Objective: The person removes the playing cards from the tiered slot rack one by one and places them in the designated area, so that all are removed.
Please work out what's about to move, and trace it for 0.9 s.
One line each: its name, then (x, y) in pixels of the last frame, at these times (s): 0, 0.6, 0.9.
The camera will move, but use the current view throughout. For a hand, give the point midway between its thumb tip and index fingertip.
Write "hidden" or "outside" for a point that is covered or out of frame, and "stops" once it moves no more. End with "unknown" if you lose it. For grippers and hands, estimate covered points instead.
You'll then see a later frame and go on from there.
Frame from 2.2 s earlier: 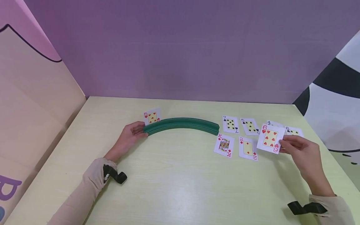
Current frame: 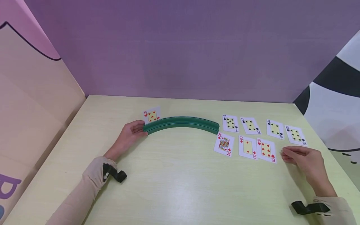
right hand: (284, 147) (273, 134) (259, 128)

